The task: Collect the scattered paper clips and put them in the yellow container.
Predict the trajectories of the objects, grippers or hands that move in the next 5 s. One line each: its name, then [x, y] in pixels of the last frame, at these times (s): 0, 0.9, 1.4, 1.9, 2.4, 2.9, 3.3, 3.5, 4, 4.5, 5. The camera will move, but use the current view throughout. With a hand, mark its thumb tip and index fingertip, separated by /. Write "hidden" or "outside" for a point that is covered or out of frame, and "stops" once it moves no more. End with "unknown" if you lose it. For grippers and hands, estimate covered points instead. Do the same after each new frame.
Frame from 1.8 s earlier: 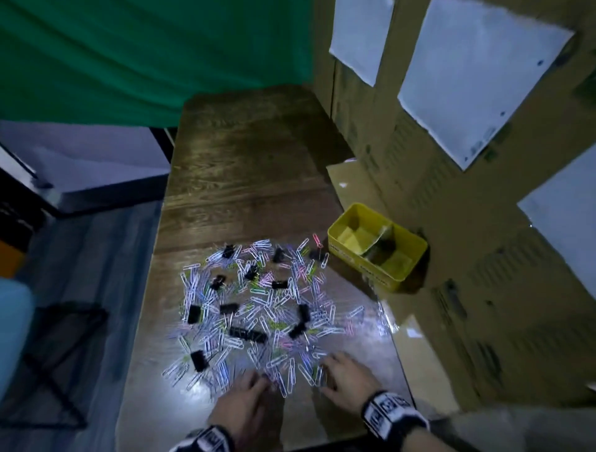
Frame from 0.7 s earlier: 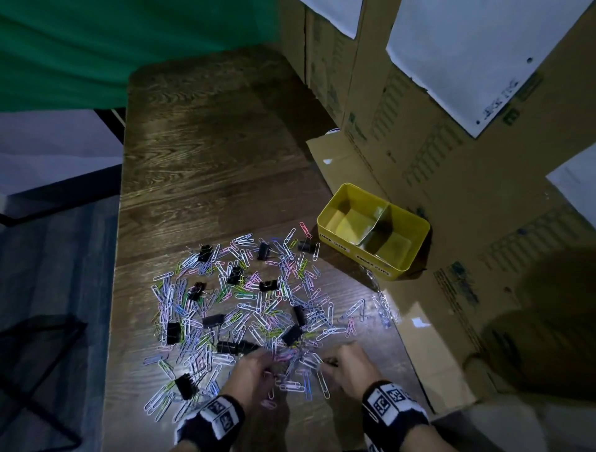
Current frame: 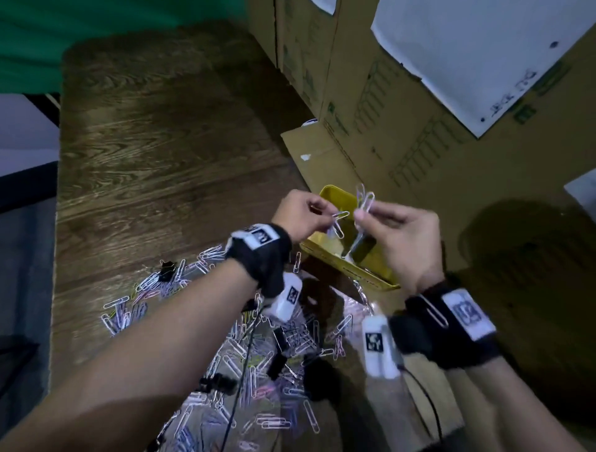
bunch of paper clips: hidden hidden hidden hidden [292, 320] [329, 218] hidden hidden hidden hidden hidden
bunch of paper clips: hidden hidden hidden hidden [325, 329] [357, 280] [346, 204] hidden hidden hidden hidden
left hand: [334, 222]/[335, 217] [294, 347]/[291, 321] [283, 325]/[289, 300] [302, 330]/[303, 317] [288, 324]/[292, 318] [325, 223]/[327, 218] [305, 226]/[314, 222] [300, 286]/[307, 281] [304, 353]/[307, 321] [288, 347]/[301, 327] [288, 349]/[289, 342]
right hand: [354, 214]/[358, 202] [310, 335]/[304, 322] [316, 340]/[337, 308] [325, 339]/[324, 327] [324, 336]/[328, 321] [354, 295]/[363, 277] [344, 210]/[351, 199] [323, 223]/[331, 198] [299, 385]/[326, 324] [310, 356]/[304, 337] [320, 361]/[308, 351]

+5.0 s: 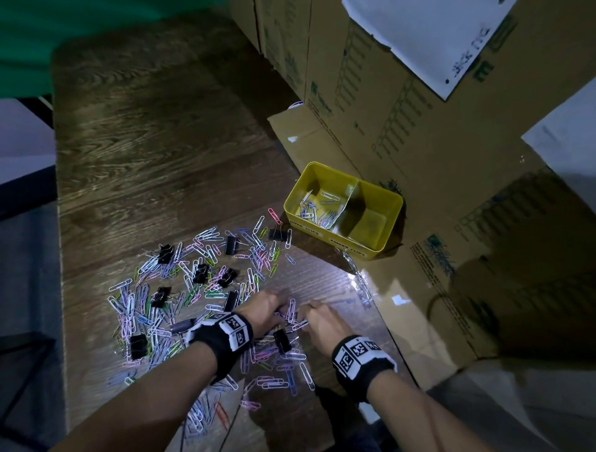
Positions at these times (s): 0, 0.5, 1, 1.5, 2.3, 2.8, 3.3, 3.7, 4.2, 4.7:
bunch of paper clips: hidden [316, 306] [334, 205] [306, 204] hidden hidden hidden hidden hidden hidden
bunch of paper clips: hidden hidden hidden hidden hidden hidden hidden [252, 326] [289, 205] hidden
bunch of paper clips: hidden hidden hidden hidden hidden hidden [288, 340] [286, 327] [323, 255] [327, 185]
black binder clip: [282, 341] [282, 341] [282, 341] [276, 307] [269, 271] stops
left hand: [282, 318]/[283, 311] [279, 283]/[274, 278] [315, 195]/[321, 190] [297, 342]/[296, 313] [271, 312]/[272, 301] [268, 350]/[278, 332] [259, 343]/[261, 342] [245, 335]/[240, 331] [287, 212]/[282, 200] [301, 205]/[306, 203]
right hand: [313, 326]/[302, 318] [307, 309]/[309, 306] [323, 209]/[327, 202] [302, 206]/[306, 193] [282, 381]/[287, 383] [287, 353]/[283, 317] [292, 340]/[289, 336] [290, 335]/[289, 329] [320, 271]/[324, 261] [329, 197]/[331, 191]

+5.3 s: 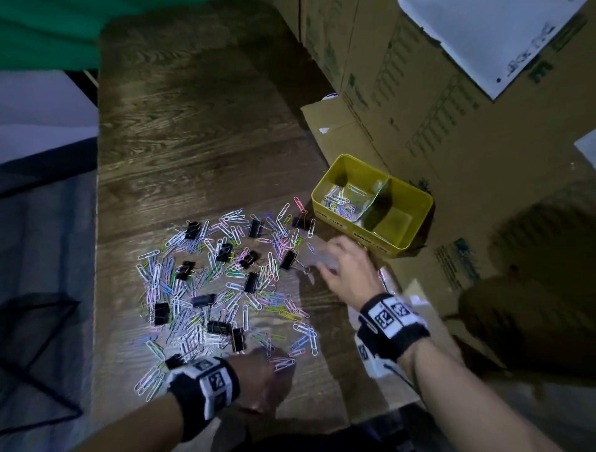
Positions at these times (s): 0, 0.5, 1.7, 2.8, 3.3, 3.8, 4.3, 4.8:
bunch of paper clips: hidden [301, 338] [304, 318] [366, 173] [336, 207] hidden hidden hidden
left hand: [267, 394]/[263, 393] [283, 352]/[295, 315] [271, 313]/[271, 312] [326, 196]/[333, 196] [255, 274]/[267, 275] [282, 330]/[295, 317] [252, 286]/[264, 252] [284, 328]/[291, 301]
right hand: [318, 263]/[317, 250] [293, 356]/[306, 308] [300, 332]/[302, 322] [362, 179]/[370, 171] [330, 211]/[325, 199] [298, 350]/[301, 346] [297, 338]/[293, 300] [285, 341]/[299, 300]

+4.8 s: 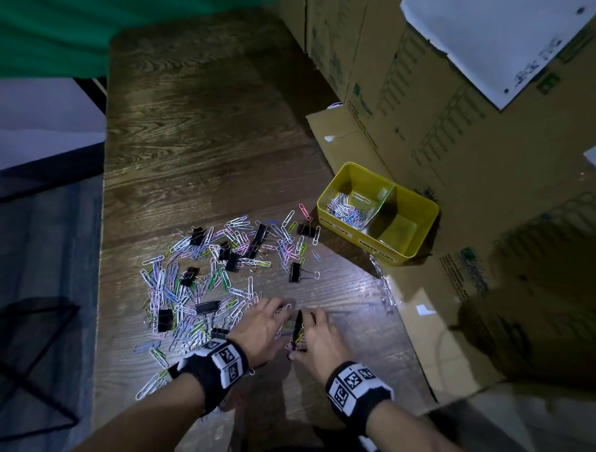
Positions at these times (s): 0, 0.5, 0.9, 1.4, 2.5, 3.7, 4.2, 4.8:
bunch of paper clips: hidden hidden [274, 322] [331, 202] hidden hidden hidden hidden
bunch of paper clips: hidden hidden [301, 333] [336, 269] hidden hidden hidden hidden
black binder clip: [242, 347] [242, 347] [242, 347] [242, 347] [239, 345] [293, 280] [294, 271] [294, 271]
left hand: [289, 336]/[296, 309] [283, 339]/[292, 332] [274, 325]/[282, 319] [329, 216]/[331, 206] [238, 348]/[239, 323] [205, 413]/[205, 405] [224, 400]/[232, 350] [230, 359]/[236, 352]
right hand: [289, 350]/[303, 308] [307, 333]/[301, 324] [305, 328]/[305, 330] [330, 270]/[336, 269] [306, 238]/[300, 228] [286, 291]/[285, 269] [248, 373]/[271, 316] [261, 353]/[254, 337]

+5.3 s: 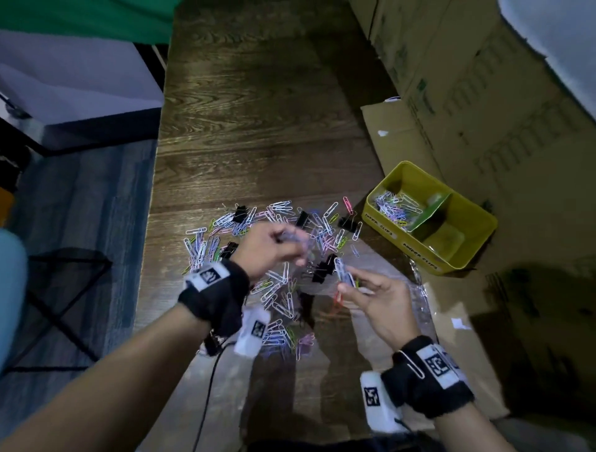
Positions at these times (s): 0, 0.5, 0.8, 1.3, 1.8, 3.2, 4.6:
bunch of paper clips: [298, 242] [405, 206] hidden hidden hidden hidden hidden
bunch of paper clips: [342, 278] [428, 184] [405, 193] hidden hidden hidden hidden
left hand: [305, 250]/[305, 247] [402, 211]/[406, 207] [376, 203]/[381, 198] [227, 332]/[229, 320] [215, 328]/[220, 307] [278, 351]/[267, 311] [361, 212]/[369, 199]
right hand: [338, 291]/[342, 267] [417, 195]/[428, 177] [401, 194]/[409, 181] [275, 288]/[269, 284] [263, 363]/[275, 363] [286, 342]/[283, 301] [383, 257]/[394, 234]

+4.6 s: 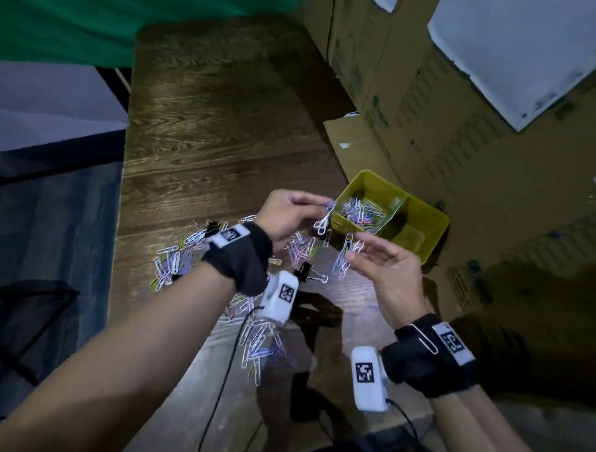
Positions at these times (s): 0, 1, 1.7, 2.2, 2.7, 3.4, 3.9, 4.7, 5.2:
yellow plastic container: [386, 219] [389, 257] [392, 264] stops
bunch of paper clips: [348, 254] [356, 240] hidden hidden hidden hidden hidden hidden hidden
bunch of paper clips: hidden hidden [266, 342] [261, 346] [259, 344] [281, 277] [370, 238] hidden hidden
left hand: [325, 218]/[331, 206] [361, 285]/[365, 285] [262, 370]/[255, 337] [244, 352]/[253, 342] [244, 347]/[248, 327] [267, 279]/[263, 273] [363, 249]/[364, 243] [249, 345]/[262, 320] [202, 353]/[195, 329]
right hand: [346, 258]/[355, 236] [359, 240]/[356, 225] [267, 358]/[270, 328] [273, 361]/[265, 335] [277, 346]/[274, 345] [296, 297]/[297, 281] [371, 245]/[375, 235] [295, 357]/[294, 352] [253, 379]/[248, 325]

